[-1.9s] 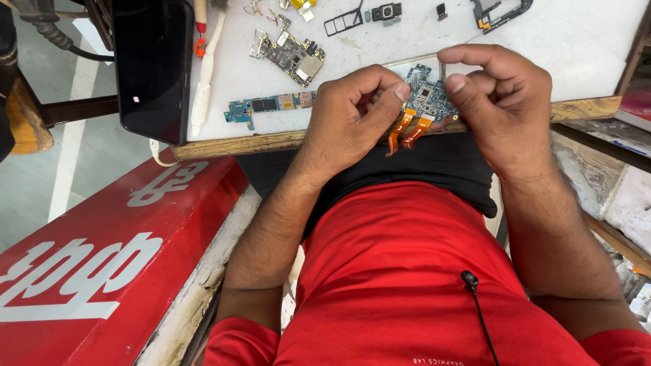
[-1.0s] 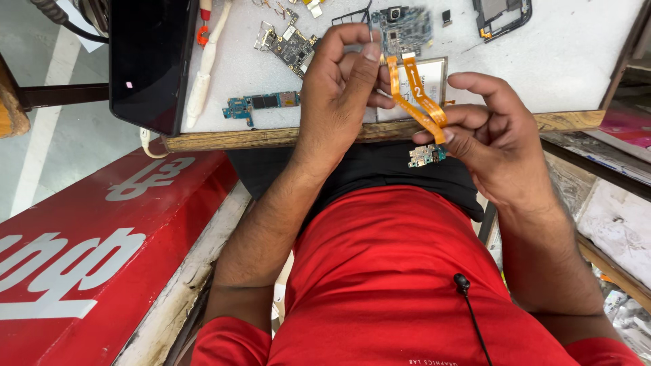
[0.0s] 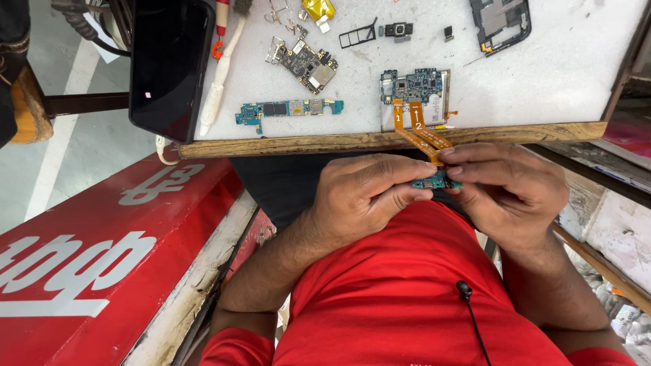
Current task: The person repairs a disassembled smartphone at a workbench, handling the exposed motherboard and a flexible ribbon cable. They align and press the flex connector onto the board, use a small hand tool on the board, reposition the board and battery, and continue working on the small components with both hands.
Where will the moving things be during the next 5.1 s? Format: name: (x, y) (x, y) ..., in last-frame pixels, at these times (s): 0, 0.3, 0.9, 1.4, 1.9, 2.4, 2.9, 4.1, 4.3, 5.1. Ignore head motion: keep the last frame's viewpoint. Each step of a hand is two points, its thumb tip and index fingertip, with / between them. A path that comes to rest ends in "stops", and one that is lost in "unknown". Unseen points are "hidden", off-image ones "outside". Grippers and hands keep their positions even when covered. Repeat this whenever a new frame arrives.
small teal charging board: (436, 182) (435, 179) (443, 134) (449, 141) (449, 127) (443, 114) (443, 107) (438, 118) (442, 117) (448, 106)
silver tweezers: hidden hidden hidden hidden outside outside outside outside outside (347, 176)
left hand: (428, 197)/(427, 167) (422, 191)/(423, 166) (385, 133)/(384, 107) (467, 63)/(463, 44) (267, 44)/(255, 25) outside outside outside outside (372, 171)/(375, 152)
right hand: (453, 180)/(458, 169) (448, 177)/(456, 165) (444, 136)/(450, 127) (445, 139)/(450, 131) (451, 127)/(452, 118) (443, 119)/(444, 108) (436, 112)/(437, 100) (434, 122)/(433, 112) (436, 118)/(434, 108) (449, 106)/(451, 96)

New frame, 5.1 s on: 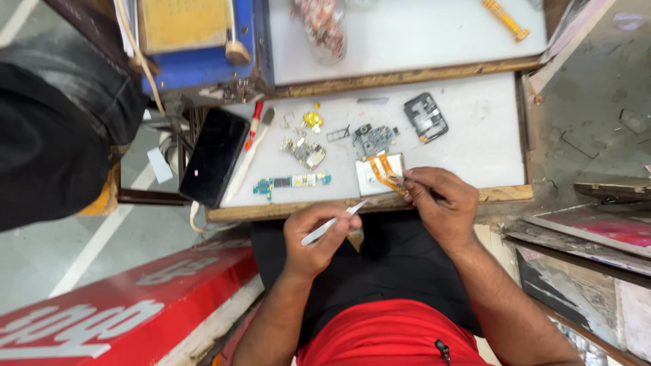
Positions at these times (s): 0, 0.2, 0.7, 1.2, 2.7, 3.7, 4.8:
small teal charging board: (409, 180) (409, 178) (408, 180) (410, 179) (411, 182) (401, 174) (395, 175)
silver tweezers: (332, 224) (367, 211) (375, 204) (370, 202) (373, 193) (370, 194) outside
orange-red snack piece: hidden hidden hidden hidden hidden outside (532, 345)
left hand: (352, 221)/(352, 206) (376, 208)/(373, 197) (384, 201)/(382, 193) (385, 197)/(383, 187) (391, 193)/(387, 184) (385, 192)/(382, 179) outside/(560, 340)
right hand: (410, 181)/(409, 173) (411, 180)/(410, 172) (411, 180)/(410, 173) (411, 179)/(411, 173) (412, 181)/(412, 178) (398, 177)/(395, 165) (401, 177)/(398, 166)

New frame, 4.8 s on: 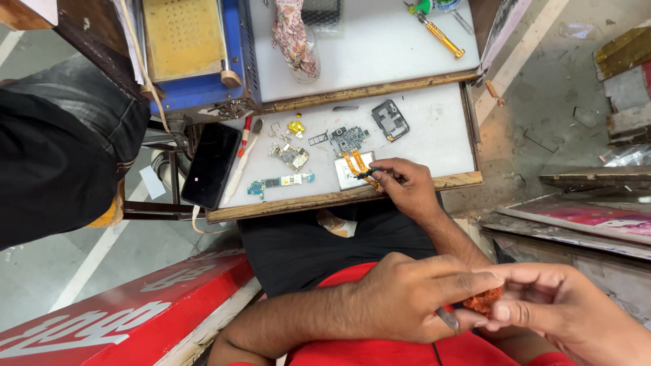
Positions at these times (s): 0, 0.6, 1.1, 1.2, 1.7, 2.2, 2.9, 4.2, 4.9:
silver tweezers: (448, 319) (384, 249) (363, 216) (360, 211) (346, 189) (346, 191) (347, 190) hidden hidden
black smartphone: (212, 166) (212, 166) (212, 166) (212, 166) (212, 166) (212, 166) (212, 166) (217, 149) (213, 160)
orange-red snack piece: (482, 299) (447, 276) hidden hidden hidden hidden hidden hidden hidden
left hand: (470, 325)/(489, 282) (423, 293)/(446, 266) (373, 270)/(430, 279) (334, 245)/(381, 227) (353, 189)/(351, 180) (356, 186)/(355, 179) (358, 183)/(358, 177) (234, 169)/(208, 148) (192, 171)/(196, 168)

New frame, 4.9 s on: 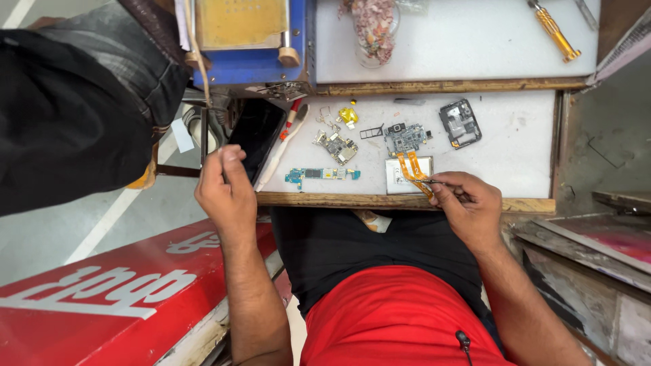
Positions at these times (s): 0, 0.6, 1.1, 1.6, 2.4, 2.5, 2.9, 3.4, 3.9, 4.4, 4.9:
silver tweezers: hidden (383, 211) (397, 195) (399, 191) (398, 200) (399, 198) (400, 201) (402, 197) (401, 198) (403, 200) (347, 154)
left hand: (231, 152)/(235, 148) (399, 209)/(392, 204) (415, 189)/(408, 187) (416, 186)/(410, 186) (419, 189)/(409, 192) (419, 188)/(409, 191) (418, 187)/(410, 190) (422, 187)/(413, 188) (421, 187)/(414, 187) (422, 189)/(414, 191) (362, 135)/(375, 125)

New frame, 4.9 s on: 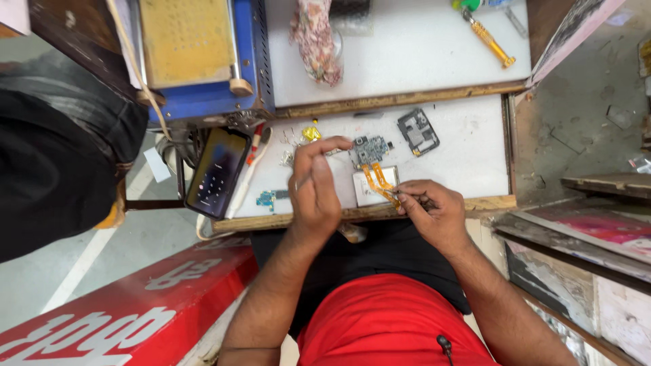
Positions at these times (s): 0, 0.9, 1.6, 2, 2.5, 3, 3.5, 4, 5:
silver tweezers: (310, 175) hidden hidden (359, 229) (370, 218) (373, 213) (370, 209) (371, 202) (367, 214)
clear glass with floral cloth: (317, 43) outside hidden hidden hidden hidden outside outside hidden
left hand: (323, 155)/(335, 144) outside (332, 210)/(338, 206) (371, 218)/(373, 208) (383, 207)/(387, 198) (385, 201)/(389, 196) (382, 198)/(384, 195) (384, 195)/(385, 192) (383, 203)/(385, 197)

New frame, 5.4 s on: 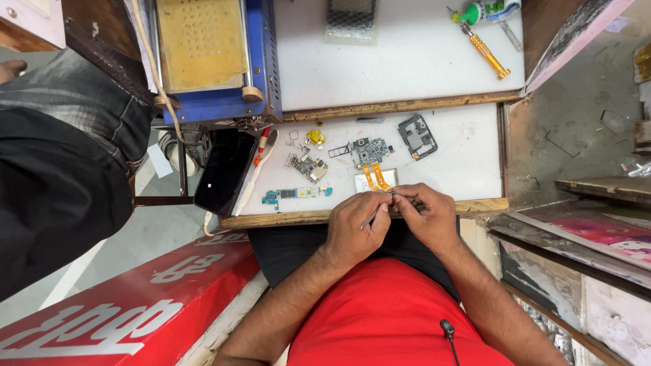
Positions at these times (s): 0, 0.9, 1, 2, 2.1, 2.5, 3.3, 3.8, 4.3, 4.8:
small teal charging board: (395, 194) (395, 188) (394, 187) (387, 190) (389, 187) (393, 185) (396, 180) stops
silver tweezers: (370, 218) (354, 126) (368, 77) (363, 73) (363, 73) (365, 70) (379, 276) hidden hidden hidden
left hand: (382, 204)/(386, 198) (361, 127)/(347, 127) (362, 95)/(350, 87) (381, 200)/(380, 180) (374, 195)/(371, 172) (353, 96)/(344, 90) (382, 257)/(384, 265) (377, 204)/(380, 189) (380, 194)/(385, 179) (381, 193)/(385, 179)
right hand: (398, 198)/(398, 191) (402, 193)/(400, 181) (404, 192)/(402, 178) (401, 192)/(394, 175) (402, 192)/(394, 177) (407, 187)/(400, 178) (406, 186)/(401, 175) stops

